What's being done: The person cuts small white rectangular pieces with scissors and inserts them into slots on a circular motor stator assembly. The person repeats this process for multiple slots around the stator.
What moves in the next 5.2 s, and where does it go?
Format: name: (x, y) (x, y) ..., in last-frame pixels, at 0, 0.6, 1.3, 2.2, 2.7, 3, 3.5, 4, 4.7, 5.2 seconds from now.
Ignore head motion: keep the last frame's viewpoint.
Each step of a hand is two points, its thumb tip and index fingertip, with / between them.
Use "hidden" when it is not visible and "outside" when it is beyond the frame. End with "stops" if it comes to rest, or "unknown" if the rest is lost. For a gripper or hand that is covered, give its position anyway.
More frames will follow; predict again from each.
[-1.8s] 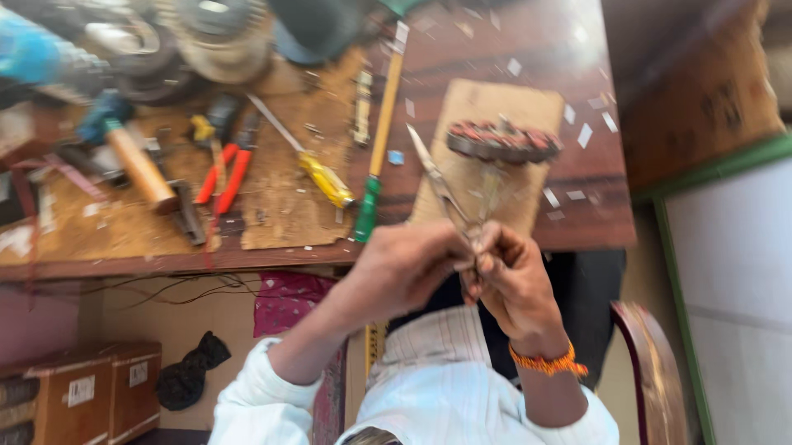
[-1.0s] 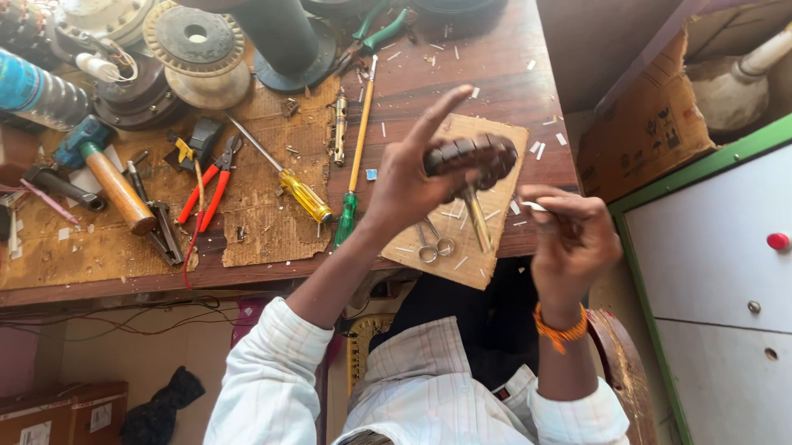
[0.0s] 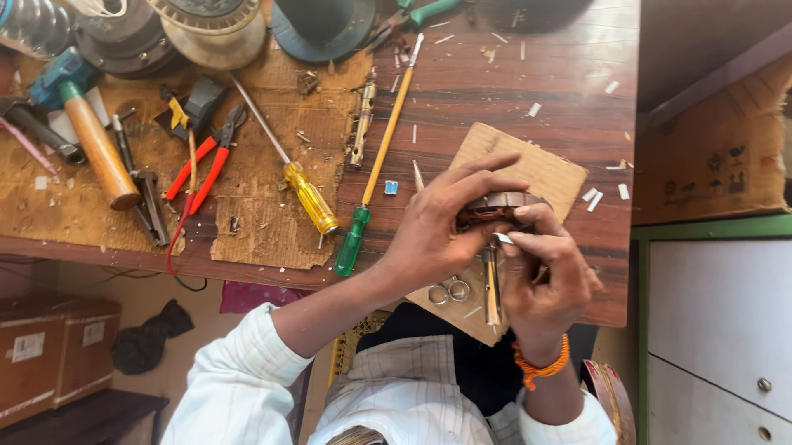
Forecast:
circular motor stator with shaft: (499, 209) (500, 217) (511, 227) (531, 246) (518, 248) (517, 255) (515, 243) (531, 238) (501, 270) (499, 288)
small white rectangular piece: (504, 237) (544, 225) (546, 231) (550, 262) (548, 260) (535, 268) (524, 260) (536, 255) hidden hidden
left hand: (502, 225)/(521, 184) (519, 232)/(535, 192) (526, 238)/(545, 203) (525, 259)/(559, 229) (542, 259)/(565, 214) (525, 274)/(544, 225) (516, 257)/(540, 216) (538, 256)/(546, 219) (515, 289)/(521, 236) (516, 307)/(495, 264)
right hand: (506, 233)/(519, 234) (549, 217)/(565, 220) (557, 231)/(567, 230) (563, 267)/(564, 266) (559, 259)/(568, 258) (546, 268)/(556, 270) (540, 263)/(540, 260) (555, 268)/(543, 259) (508, 281)/(533, 240) (507, 305)/(535, 262)

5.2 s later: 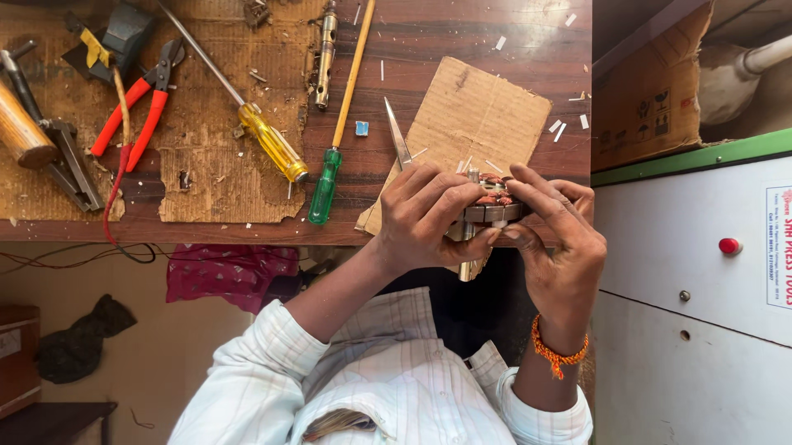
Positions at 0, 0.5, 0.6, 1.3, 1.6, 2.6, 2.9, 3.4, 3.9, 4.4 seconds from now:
steel scissors: (406, 164) (406, 164) (406, 164) (406, 164) (406, 164) (449, 169) (491, 238) (525, 318) (493, 270) (468, 272)
circular motor stator with shaft: (485, 206) (482, 210) (483, 209) (472, 222) (493, 154) (496, 122) (497, 112) stops
small white rectangular piece: hidden hidden hidden hidden hidden hidden hidden (150, 214) (475, 220) (467, 226)
left hand: (499, 227)/(477, 188) (496, 244)/(473, 207) (499, 242)/(475, 208) (473, 250)/(471, 206) (492, 171)/(503, 127) outside outside (148, 216)/(148, 200) (465, 217)/(472, 205) (463, 222)/(465, 217)
right hand: (491, 227)/(515, 181) (486, 239)/(503, 209) (489, 235)/(504, 208) (477, 232)/(495, 193) (517, 168)/(543, 140) (482, 191)/(490, 174) (520, 267)/(529, 223) (486, 296)/(483, 277) (454, 335)/(451, 286) (454, 330)/(441, 302)

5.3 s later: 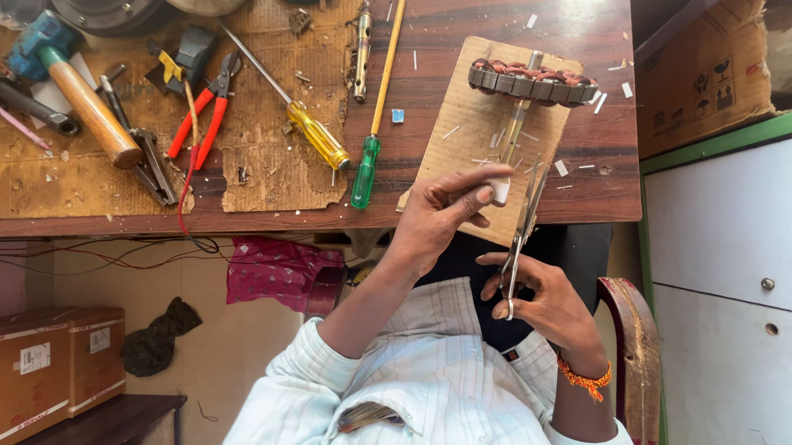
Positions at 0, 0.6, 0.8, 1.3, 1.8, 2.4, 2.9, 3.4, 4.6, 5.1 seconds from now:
steel scissors: (521, 237) (504, 243) (503, 246) (500, 242) (504, 250) (459, 127) (443, 123) stops
small white rectangular piece: (499, 190) (497, 205) (496, 202) (490, 201) (482, 190) (431, 204) (428, 193) (459, 199) (451, 199) (479, 193)
left hand: (491, 194)/(503, 172) (492, 199)/(496, 192) (491, 196)/(495, 190) (485, 193)/(490, 190) (475, 183)/(477, 180) (422, 203)/(422, 191) (422, 195)/(415, 193) (451, 197)/(455, 192) (458, 203)/(453, 190) (461, 195)/(469, 184)
right hand: (486, 311)/(481, 263) (491, 329)/(476, 287) (490, 325)/(476, 286) (486, 331)/(472, 288) (499, 316)/(490, 290) (471, 174)/(484, 161) (435, 197)/(432, 176) (464, 205)/(469, 195) (470, 194)/(465, 192) (492, 178)/(490, 173)

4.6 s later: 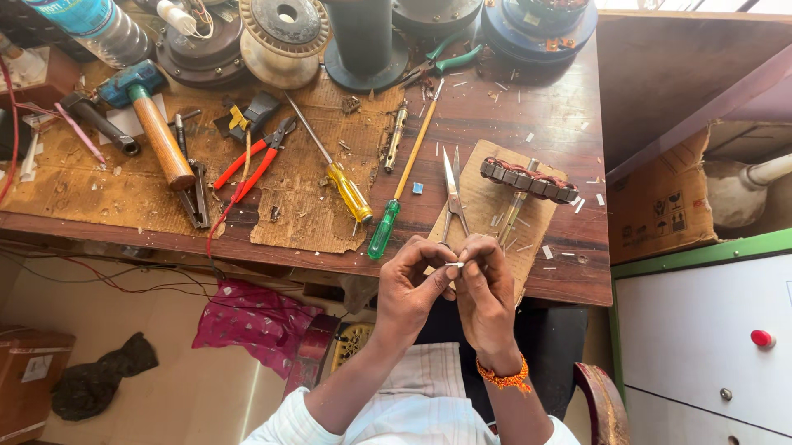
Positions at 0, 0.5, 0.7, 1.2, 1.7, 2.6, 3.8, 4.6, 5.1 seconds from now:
small white rectangular piece: (454, 265) (478, 263) (481, 264) (487, 268) (501, 270) (514, 288) hidden (503, 236) (508, 264)
left hand: (460, 269)/(457, 257) (465, 261)/(473, 252) (460, 238)/(474, 228) (468, 253)/(474, 239) (493, 277)/(501, 258) (504, 283)/(511, 277) (506, 249)/(505, 246) (496, 233)/(498, 226) (500, 274)/(515, 248)
right hand: (471, 263)/(466, 261) (489, 253)/(488, 249) (477, 237)/(472, 232) (521, 249)/(504, 232) (567, 267)/(524, 222) (517, 293)/(531, 290) (514, 249)/(531, 244) (504, 239)/(512, 232) (518, 264)/(514, 261)

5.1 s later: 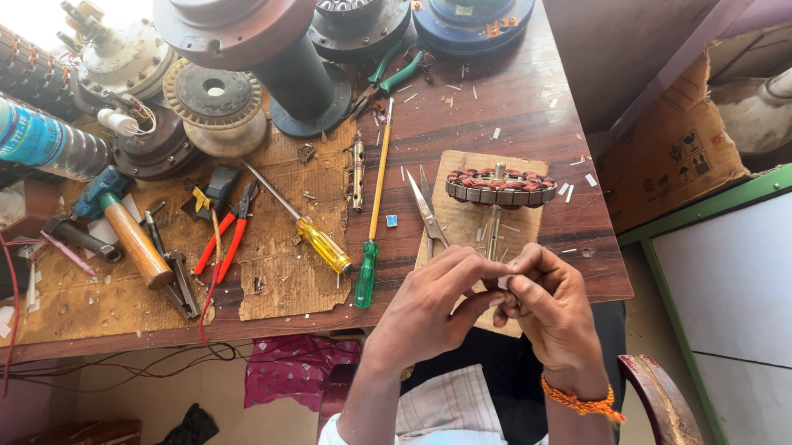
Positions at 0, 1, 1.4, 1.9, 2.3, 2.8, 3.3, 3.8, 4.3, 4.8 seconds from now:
circular motor stator with shaft: (500, 188) (507, 189) (505, 195) (496, 203) (499, 216) (504, 219) (497, 222) (491, 225) (488, 231) (491, 236)
small white rectangular piece: (505, 282) (577, 306) (576, 254) (550, 254) (595, 204) (598, 207) (565, 224) (558, 220) (557, 222) (621, 245)
left hand: (496, 299)/(502, 269) (500, 223)/(541, 174) (500, 214)/(503, 130) (506, 220)/(503, 170) (507, 230)/(499, 185) (509, 236)/(502, 194) (503, 237)/(495, 198) (498, 241)/(487, 205) (496, 245)/(486, 210) (494, 253)/(490, 215)
right hand: (518, 276)/(514, 272) (594, 307)/(591, 307) (579, 255)/(594, 250) (521, 227)/(525, 222) (593, 205)/(592, 197) (600, 209)/(598, 202) (569, 224)/(571, 223) (562, 222)/(562, 219) (559, 225)/(560, 223) (620, 247)/(620, 240)

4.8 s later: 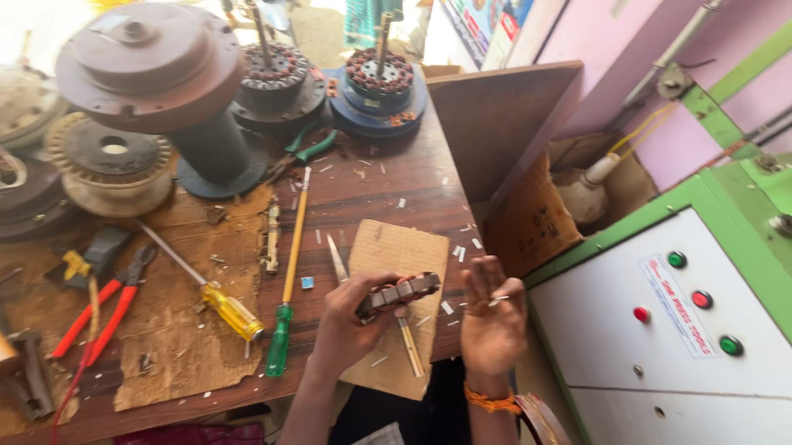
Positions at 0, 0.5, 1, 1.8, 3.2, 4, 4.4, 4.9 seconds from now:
small white rectangular piece: (500, 298) (504, 285) (502, 283) (497, 282) (506, 288) (458, 303) stops
right hand: (500, 299)/(499, 293) (508, 287)/(514, 282) (506, 286)/(510, 283) (500, 284)/(504, 281) (510, 291)/(512, 282) (464, 303)/(458, 298) stops

